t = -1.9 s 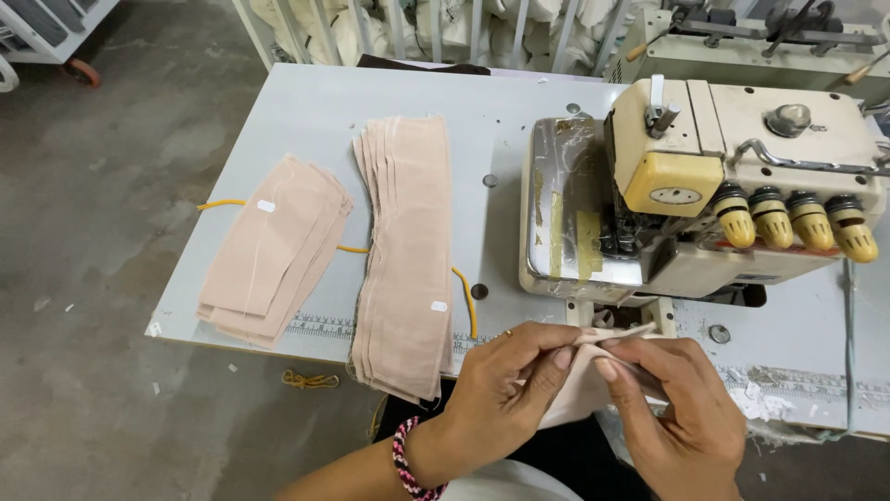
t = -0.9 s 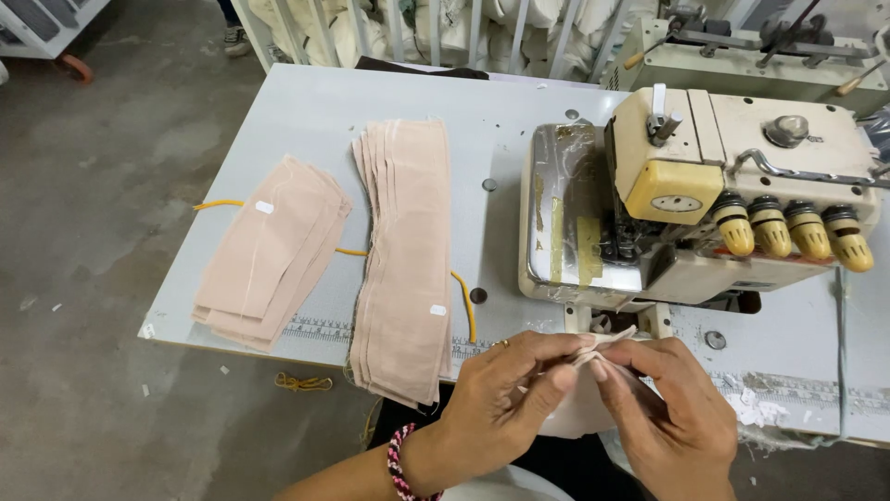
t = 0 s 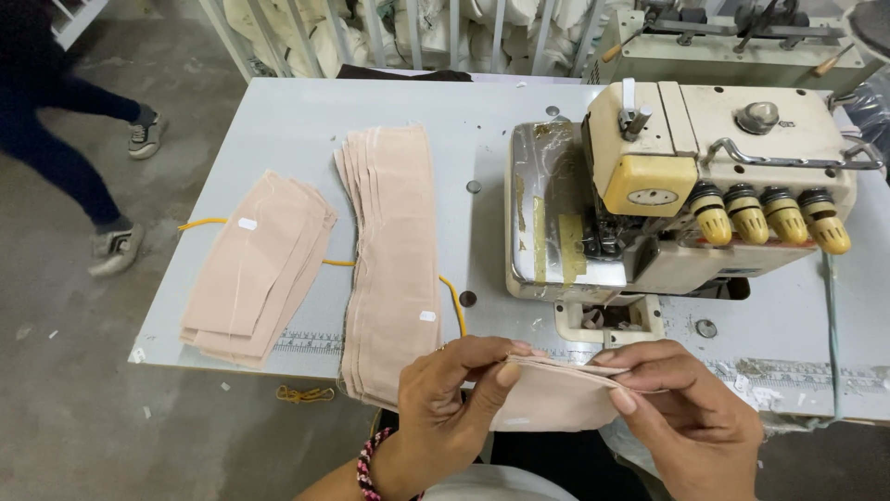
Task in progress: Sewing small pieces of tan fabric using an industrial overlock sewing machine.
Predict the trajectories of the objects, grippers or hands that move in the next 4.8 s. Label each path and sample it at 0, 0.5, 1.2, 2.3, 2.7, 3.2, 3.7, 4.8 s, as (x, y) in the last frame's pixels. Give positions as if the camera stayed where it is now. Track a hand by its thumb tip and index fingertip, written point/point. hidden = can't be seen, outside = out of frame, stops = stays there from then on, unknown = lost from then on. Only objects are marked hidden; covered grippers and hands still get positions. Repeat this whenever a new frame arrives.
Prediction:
folded tan fabric piece: (556, 395) (559, 392) (575, 332) (559, 300) (557, 297) (553, 296) (553, 289) (565, 280)
left hand: (515, 372)/(518, 355) (524, 375)/(525, 358) (547, 256)/(549, 246) (565, 266)/(580, 242) (561, 261)/(581, 240) (554, 257)/(574, 243) (552, 250)/(572, 235) (546, 306)/(554, 268)
right hand: (615, 399)/(625, 392) (628, 400)/(648, 396) (617, 282)/(634, 264) (609, 290)/(616, 269) (606, 294)/(616, 268) (593, 320)/(601, 290) (594, 309)/(599, 280) (609, 308)/(612, 280)

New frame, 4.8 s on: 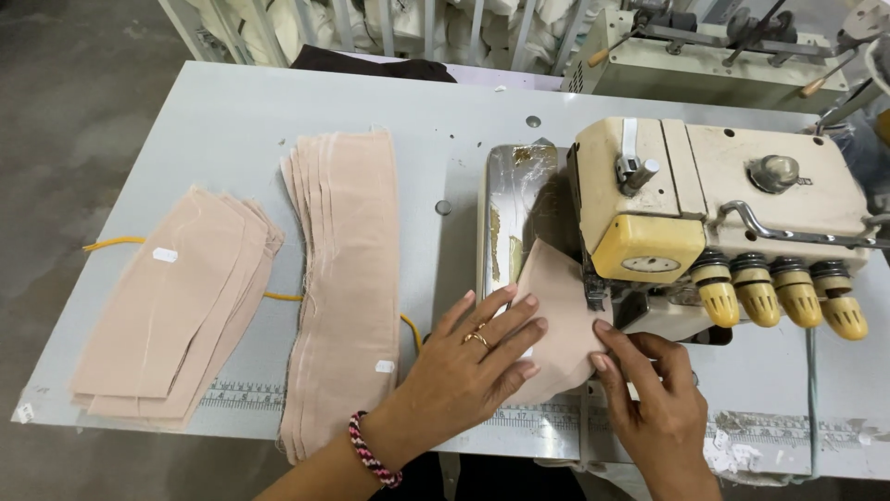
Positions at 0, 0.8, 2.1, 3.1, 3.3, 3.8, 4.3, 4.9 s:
folded tan fabric piece: (553, 331) (553, 335) (552, 374) (556, 377) (556, 379) (568, 383) (565, 370) (570, 358)
left hand: (533, 370)/(543, 324) (500, 390)/(477, 351) (492, 416)/(494, 412) (500, 414)/(501, 404) (499, 416)/(501, 406) (547, 393)/(578, 351) (551, 392)/(576, 345) (564, 372)/(578, 321)
right hand: (600, 359)/(605, 329) (594, 374)/(610, 329) (586, 441)/(608, 381) (538, 489)/(544, 485) (535, 495)/(531, 487) (524, 494)/(526, 484) (531, 486)/(533, 480) (555, 472)/(550, 459)

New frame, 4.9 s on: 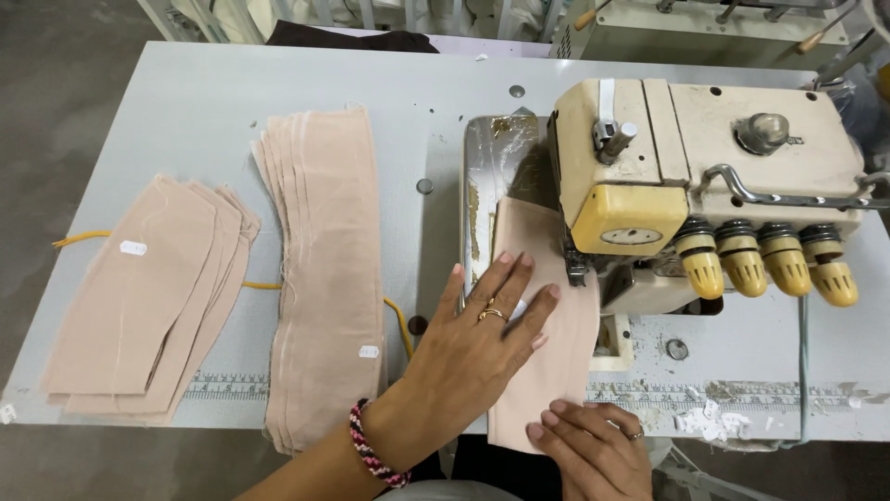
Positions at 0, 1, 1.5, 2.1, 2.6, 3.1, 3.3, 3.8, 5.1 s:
folded tan fabric piece: (549, 327) (537, 315) (537, 316) (543, 321) (548, 313) (549, 301) (546, 291) (545, 263) (534, 211)
left hand: (541, 341)/(553, 288) (514, 407)/(498, 363) (510, 404)/(491, 360) (516, 429)/(487, 364) (533, 383)/(558, 330) (537, 365)/(562, 315) (539, 352)/(559, 302) (550, 319)/(560, 270) (540, 342)/(558, 303)
right hand: (538, 440)/(532, 429) (557, 442)/(609, 377) (558, 454)/(602, 398) (567, 450)/(557, 428) (565, 437)/(559, 425) (579, 424)/(565, 412) (579, 413)/(562, 398) (582, 378)/(576, 357) (578, 328)/(574, 301)

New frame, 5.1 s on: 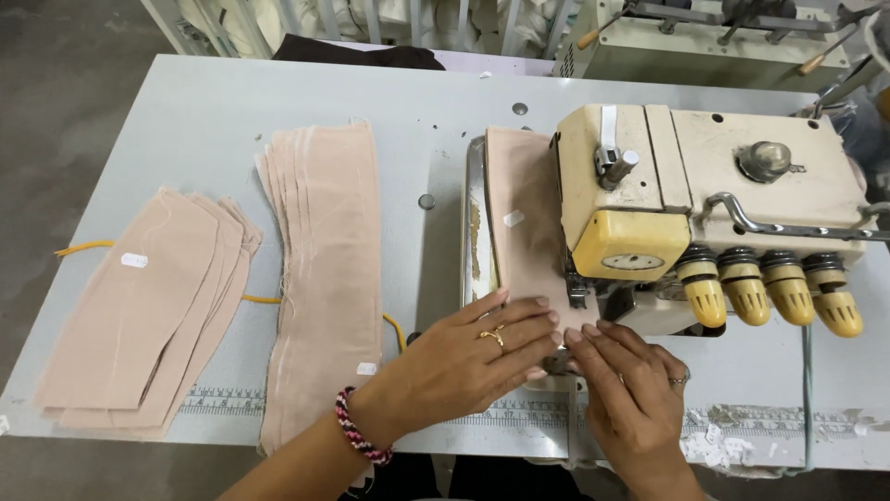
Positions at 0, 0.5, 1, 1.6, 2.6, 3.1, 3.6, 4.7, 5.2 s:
folded tan fabric piece: (534, 239) (535, 241) (535, 238) (532, 202) (367, 118) (136, 309) (102, 323) stops
long tan fabric strip: (337, 295) (337, 295) (337, 295) (337, 295) (337, 295) (337, 295) (335, 296) (364, 264) (492, 341)
left hand: (538, 377)/(557, 336) (543, 381)/(566, 338) (531, 374)/(561, 336) (541, 320)/(558, 292) (348, 110)/(307, 36) (94, 327)/(45, 275) (290, 473)/(280, 468) (331, 403)/(403, 405) (326, 279)/(350, 260)
right hand: (577, 359)/(573, 333) (593, 353)/(583, 335) (582, 354)/(578, 335) (587, 398)/(585, 383) (566, 407)/(557, 396) (361, 456)/(324, 425) (340, 439)/(283, 422) (358, 321)/(330, 303) (680, 476)/(662, 469)

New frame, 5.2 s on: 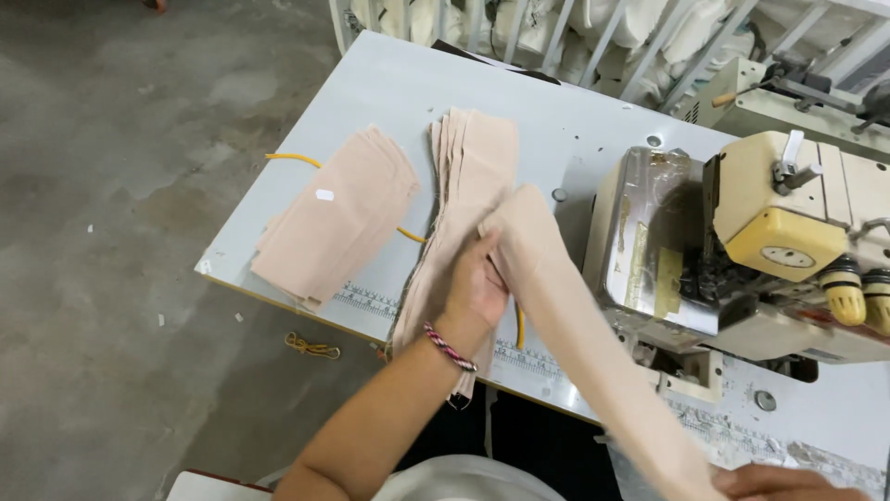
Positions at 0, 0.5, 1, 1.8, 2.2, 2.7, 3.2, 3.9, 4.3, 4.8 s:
long tan fabric strip: (591, 341) (564, 357) (595, 398) (522, 337) (579, 362) (588, 378) (587, 381) (579, 385) (581, 395) (627, 374)
left hand: (493, 235)/(508, 228) (516, 231)/(519, 224) (542, 287)/(561, 277) (496, 205)/(508, 199) (555, 317)/(591, 308) (582, 350)/(592, 310) (584, 346)/(592, 320) (574, 342)/(584, 333) (577, 347)/(591, 335) (623, 335)/(639, 317)

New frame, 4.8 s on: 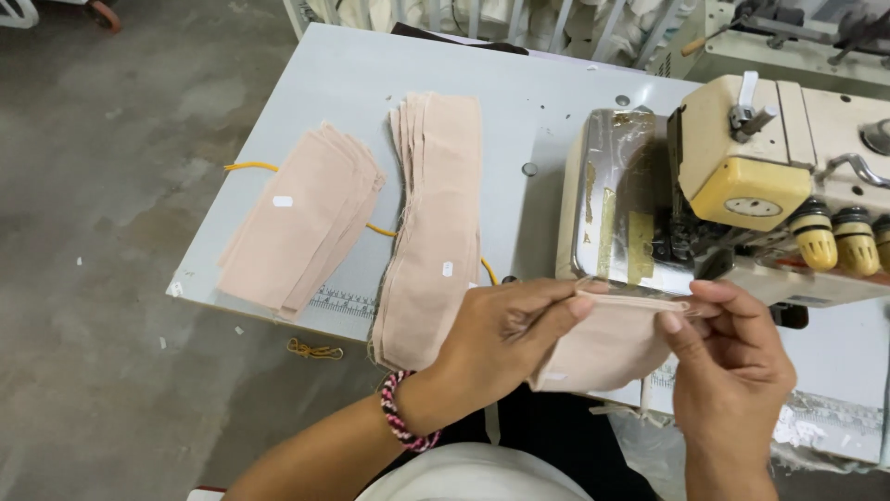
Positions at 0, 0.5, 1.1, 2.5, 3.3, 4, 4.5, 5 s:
long tan fabric strip: (609, 342) (633, 342) (648, 342) (631, 290) (634, 289) (636, 285) (636, 287) (630, 298)
left hand: (583, 311)/(600, 289) (628, 295)/(636, 242) (642, 256)/(644, 244) (626, 261)/(658, 231) (629, 258)/(663, 228) (628, 253)/(662, 218) (620, 255)/(644, 218) (574, 320)/(557, 327)
right hand: (668, 324)/(701, 286) (715, 326)/(752, 307) (700, 298)/(720, 280) (682, 301)/(687, 280) (681, 308)/(690, 285) (686, 301)/(691, 278) (673, 344)/(699, 313) (626, 381)/(623, 378)

